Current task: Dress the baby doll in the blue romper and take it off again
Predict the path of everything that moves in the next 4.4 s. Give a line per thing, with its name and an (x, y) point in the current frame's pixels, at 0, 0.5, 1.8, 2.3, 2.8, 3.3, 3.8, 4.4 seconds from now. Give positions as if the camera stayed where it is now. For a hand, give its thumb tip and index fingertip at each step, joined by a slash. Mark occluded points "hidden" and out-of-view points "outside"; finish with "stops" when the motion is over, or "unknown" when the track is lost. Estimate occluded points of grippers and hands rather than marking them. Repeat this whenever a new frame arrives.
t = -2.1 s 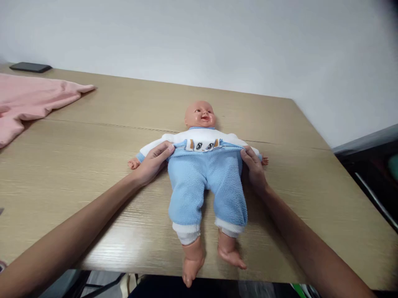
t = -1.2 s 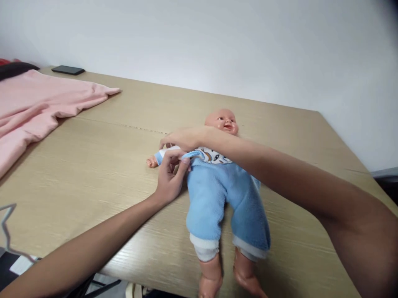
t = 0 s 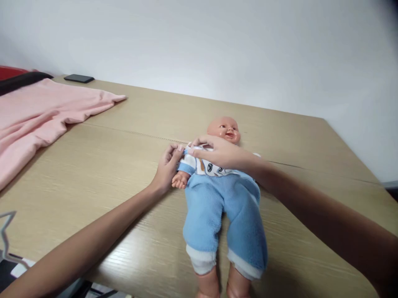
left hand: (185, 146)/(182, 152) (191, 146)/(186, 151) (195, 165)/(188, 155) (190, 158)/(182, 153) (255, 168)/(253, 161) (267, 172)/(266, 168) (276, 180)/(273, 177) (282, 182)/(277, 180)
right hand: (191, 151)/(189, 153) (200, 144)/(201, 142) (215, 145)/(217, 146) (223, 157)/(232, 164) (275, 193)/(281, 176) (286, 182)/(298, 174) (262, 178)/(265, 164) (262, 182)/(255, 170)

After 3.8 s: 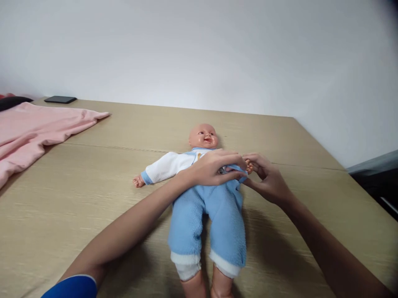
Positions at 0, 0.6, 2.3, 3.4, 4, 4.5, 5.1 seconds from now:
blue romper: (207, 204) (207, 204) (206, 205) (206, 207) (208, 205) (211, 211) (206, 212)
left hand: (246, 177)/(245, 174) (249, 178)/(247, 176) (225, 155)/(228, 153) (180, 177)/(178, 173) (179, 177)/(176, 178) (181, 176)/(177, 176) (176, 226)/(174, 202)
right hand: (237, 176)/(239, 164) (238, 180)/(232, 170) unknown

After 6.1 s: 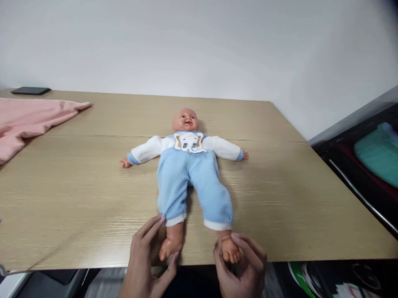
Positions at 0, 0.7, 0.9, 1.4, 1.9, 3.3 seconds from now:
left hand: (168, 249)/(162, 221) (196, 234)/(208, 218) (203, 236)/(205, 214) (193, 228)/(199, 228) (191, 230)/(192, 228) unknown
right hand: (224, 239)/(233, 238) (215, 251)/(209, 247) (232, 247)/(232, 231) (223, 218)/(219, 220) (223, 154)/(226, 140) (213, 156)/(210, 151)

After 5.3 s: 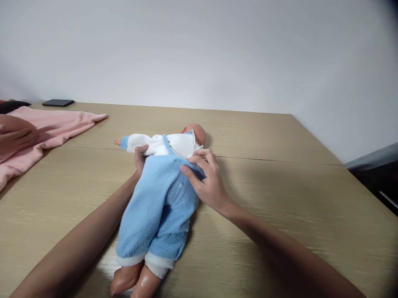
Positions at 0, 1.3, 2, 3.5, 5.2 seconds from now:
baby doll: hidden (170, 182) (172, 181) (174, 178) (220, 188)
blue romper: (163, 204) (165, 205) (166, 204) (169, 202) (217, 206)
right hand: (182, 167)/(184, 167) (194, 178)/(196, 175) (196, 171)/(199, 171) (201, 183)/(202, 163) (277, 158)/(264, 167)

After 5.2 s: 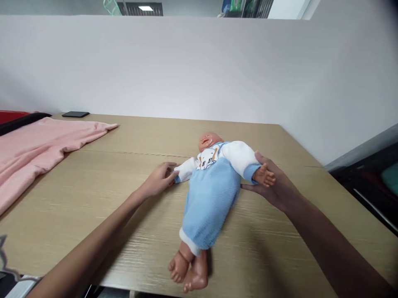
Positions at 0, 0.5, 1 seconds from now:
baby doll: (213, 180) (217, 182) (221, 184)
blue romper: (210, 195) (217, 199) (223, 201)
left hand: (181, 170)/(179, 165) (189, 179)/(185, 172) (191, 182)/(186, 175)
right hand: (254, 154)/(247, 162) (252, 167)/(246, 171) (251, 178)/(254, 184)

